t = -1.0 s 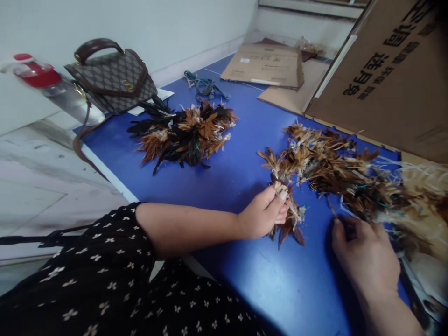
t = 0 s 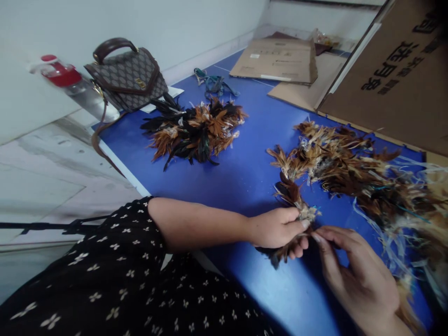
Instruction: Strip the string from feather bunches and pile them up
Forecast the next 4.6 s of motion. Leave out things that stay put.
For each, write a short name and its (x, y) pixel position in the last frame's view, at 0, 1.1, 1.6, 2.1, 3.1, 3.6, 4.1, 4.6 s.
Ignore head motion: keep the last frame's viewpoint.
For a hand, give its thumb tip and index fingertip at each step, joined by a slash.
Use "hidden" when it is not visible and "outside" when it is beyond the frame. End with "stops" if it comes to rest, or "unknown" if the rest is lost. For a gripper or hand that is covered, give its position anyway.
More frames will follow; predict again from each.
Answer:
bundle of dark and brown feathers: (288, 238) (286, 238) (283, 241) (285, 240) (284, 244) (282, 246) stops
tan feather tuft: (406, 299) (406, 299) (406, 299) (391, 284) (320, 263) stops
single thin brown feather: (309, 233) (324, 251) (313, 233) hidden hidden hidden hidden hidden
left hand: (317, 223)/(306, 231) (310, 223)/(304, 232) (321, 236)/(306, 242) (318, 234)/(307, 242) (323, 239)/(304, 243) (322, 241)/(305, 243) (321, 240)/(306, 244) (324, 244)/(303, 245)
right hand: (316, 241)/(318, 236) (355, 247)/(351, 240) (318, 233)/(314, 229) (393, 294)/(399, 307) outside outside outside (405, 302)/(390, 282)

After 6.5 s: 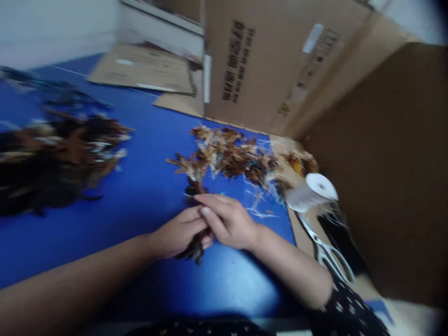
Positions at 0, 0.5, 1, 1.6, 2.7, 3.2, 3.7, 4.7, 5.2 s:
bundle of dark and brown feathers: (196, 245) (191, 234) (188, 234) (187, 237) (186, 238) (190, 239) (190, 239) (188, 242) (191, 236)
dark feather with teal string: hidden hidden hidden hidden hidden hidden hidden (262, 168) (267, 148)
left hand: (219, 213)/(211, 235) (216, 207)/(214, 219) (214, 209)/(213, 221) (217, 211)/(213, 222) (216, 211)/(214, 225) (219, 212)/(214, 224) (221, 213)/(214, 225) (222, 214)/(214, 225) (219, 204)/(212, 217)
right hand: (204, 213)/(192, 199) (222, 183)/(217, 177) (237, 162)/(236, 161) (205, 185)/(198, 180) (203, 179)/(204, 180) (219, 177)/(223, 160) (237, 161)/(234, 156) (263, 166)/(266, 166) (268, 149)/(271, 148)

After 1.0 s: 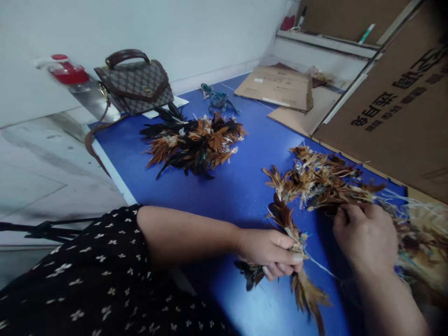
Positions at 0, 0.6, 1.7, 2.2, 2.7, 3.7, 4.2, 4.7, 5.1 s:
bundle of dark and brown feathers: (266, 265) (263, 266) (262, 266) (268, 273) (264, 271) (262, 273) (268, 269) (272, 254) (271, 253)
dark feather with teal string: hidden hidden hidden hidden hidden (378, 236) (424, 223) (305, 225) (295, 243)
left hand: (314, 266)/(295, 270) (316, 272)/(293, 271) (315, 271)/(293, 274) (321, 276)/(293, 273) (317, 276)/(292, 274) (317, 278)/(292, 274) (316, 260)/(295, 265) (305, 218)/(283, 228) (308, 232)/(283, 228)
right hand: (341, 210)/(338, 207) (292, 215)/(285, 206) (291, 207)/(288, 207) (308, 214)/(321, 197) (350, 212)/(343, 202) (382, 235)/(387, 237) (432, 226)/(435, 226) (321, 251)/(320, 238) (309, 265)/(303, 258)

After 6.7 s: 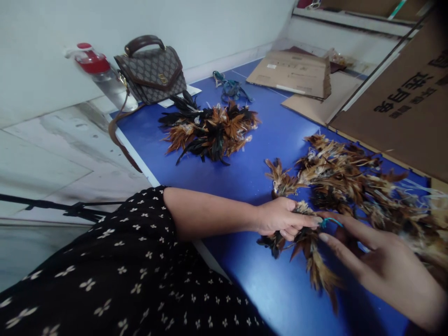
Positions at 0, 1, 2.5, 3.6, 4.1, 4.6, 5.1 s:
bundle of dark and brown feathers: (283, 233) (289, 235) (287, 231) (288, 243) (294, 244) (289, 240) (287, 240)
dark feather with teal string: (326, 224) (336, 243) (323, 220) hidden hidden hidden hidden
small brown feather bunch: hidden hidden hidden hidden hidden (381, 214) (398, 215)
left hand: (334, 231)/(306, 226) (333, 236)/(308, 226) (332, 229)/(303, 218) (331, 234)/(313, 237) (321, 229)/(315, 235) (318, 231)/(314, 230) (316, 231)/(312, 232)
right hand: (325, 239)/(321, 224) (330, 235)/(330, 238) (339, 229)/(333, 213) (321, 228)/(317, 231) (372, 221)/(370, 222) (369, 220)/(368, 219) (401, 217)/(400, 219)

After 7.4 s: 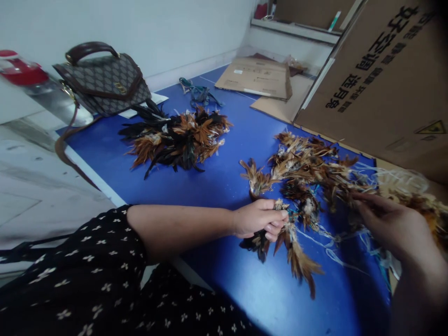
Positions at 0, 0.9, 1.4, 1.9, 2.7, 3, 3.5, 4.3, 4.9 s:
bundle of dark and brown feathers: (265, 233) (263, 233) (264, 234) (265, 235) (269, 231) (267, 229) (266, 211) (271, 235) (271, 234)
small brown feather bunch: (344, 194) (374, 200) (365, 198) (334, 208) (309, 209) (284, 229) (295, 242) (336, 215) (288, 225)
left hand: (298, 214)/(279, 220) (300, 215)/(280, 221) (299, 215)/(280, 221) (300, 218)/(276, 219) (301, 213)/(283, 215) (303, 215)/(286, 214) (282, 186)/(277, 200) (305, 221)/(282, 221) (302, 214)/(290, 224)
right hand: (357, 204)/(356, 199) (393, 191)/(396, 191) (373, 190)/(378, 187) (348, 210)/(343, 203) (313, 218)/(315, 220) (284, 226)/(286, 228) (298, 230)/(301, 226) (336, 227)/(337, 228) (290, 234)/(288, 235)

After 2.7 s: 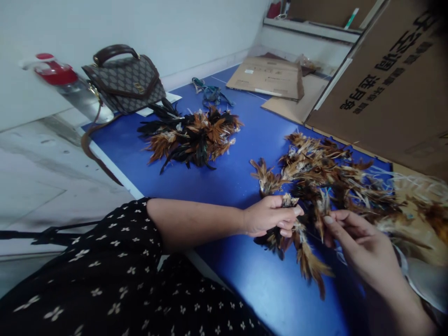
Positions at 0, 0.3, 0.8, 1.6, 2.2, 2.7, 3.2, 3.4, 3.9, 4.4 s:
bundle of dark and brown feathers: (280, 230) (278, 228) (277, 211) (283, 234) (283, 233) (279, 222) (278, 217) (278, 219) (280, 233) (277, 242)
small brown feather bunch: (321, 211) (295, 229) (304, 243) (348, 218) (299, 226) (297, 224) (290, 221) (293, 224) (305, 254) (307, 254)
left hand: (314, 213)/(294, 215) (316, 215)/(297, 215) (295, 187)/(288, 200) (319, 221)/(293, 221) (315, 214)/(302, 225) (302, 194)/(294, 209) (295, 188)/(290, 203) (298, 193)/(292, 208) (308, 214)/(297, 229) (319, 234)/(296, 243)
right hand: (324, 220)/(326, 222) (295, 226)/(296, 229) (309, 231)/(311, 228) (348, 230)/(348, 232) (301, 234)/(298, 235) (299, 238)/(299, 237) (294, 245)/(294, 235) (295, 241)/(294, 238) (311, 260)/(314, 272) (308, 247)/(305, 241)

